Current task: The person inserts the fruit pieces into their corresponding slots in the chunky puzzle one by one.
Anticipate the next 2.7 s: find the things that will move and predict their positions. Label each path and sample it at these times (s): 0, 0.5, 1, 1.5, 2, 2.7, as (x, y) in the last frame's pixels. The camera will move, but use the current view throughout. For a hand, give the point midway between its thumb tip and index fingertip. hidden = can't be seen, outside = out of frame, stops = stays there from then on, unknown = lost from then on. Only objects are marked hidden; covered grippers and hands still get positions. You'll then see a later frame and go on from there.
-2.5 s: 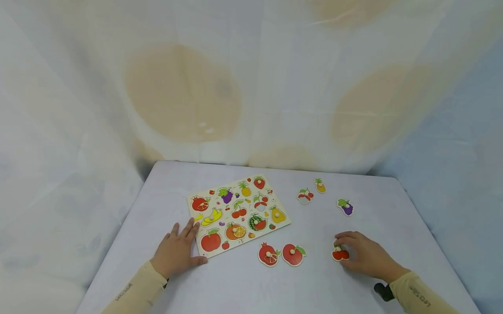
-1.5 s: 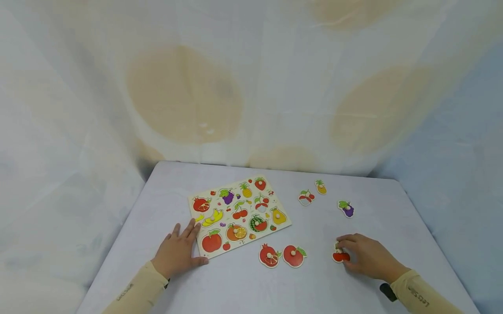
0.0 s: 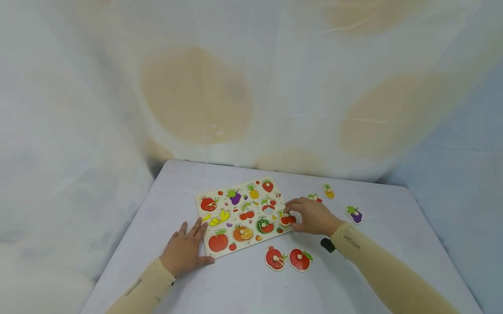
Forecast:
red cherries puzzle piece: (287, 218) (265, 211) (249, 212) stops
right hand: (288, 221) (264, 213) (250, 214) stops

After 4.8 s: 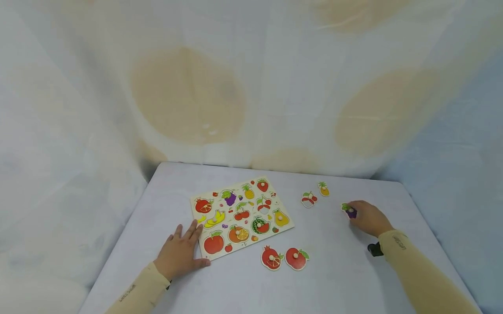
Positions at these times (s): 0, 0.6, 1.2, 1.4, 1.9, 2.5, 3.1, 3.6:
purple grapes puzzle piece: (350, 210) (350, 211) (349, 211) (348, 210) (347, 211) (333, 205) (291, 197) (256, 193)
right hand: (350, 213) (349, 213) (348, 214) (347, 215) (348, 215) (333, 209) (291, 202) (257, 197)

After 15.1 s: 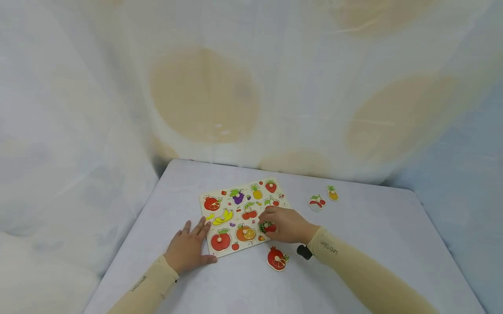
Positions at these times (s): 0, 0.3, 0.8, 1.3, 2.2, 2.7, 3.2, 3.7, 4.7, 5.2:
red pomegranate puzzle piece: (277, 259) (277, 259) (277, 259) (277, 258) (277, 258) (277, 257) (280, 253) (284, 250) (277, 229) (261, 216)
right hand: (263, 231) (278, 241) (284, 260) (276, 264) (276, 265) (276, 263) (280, 259) (284, 257) (279, 236) (262, 221)

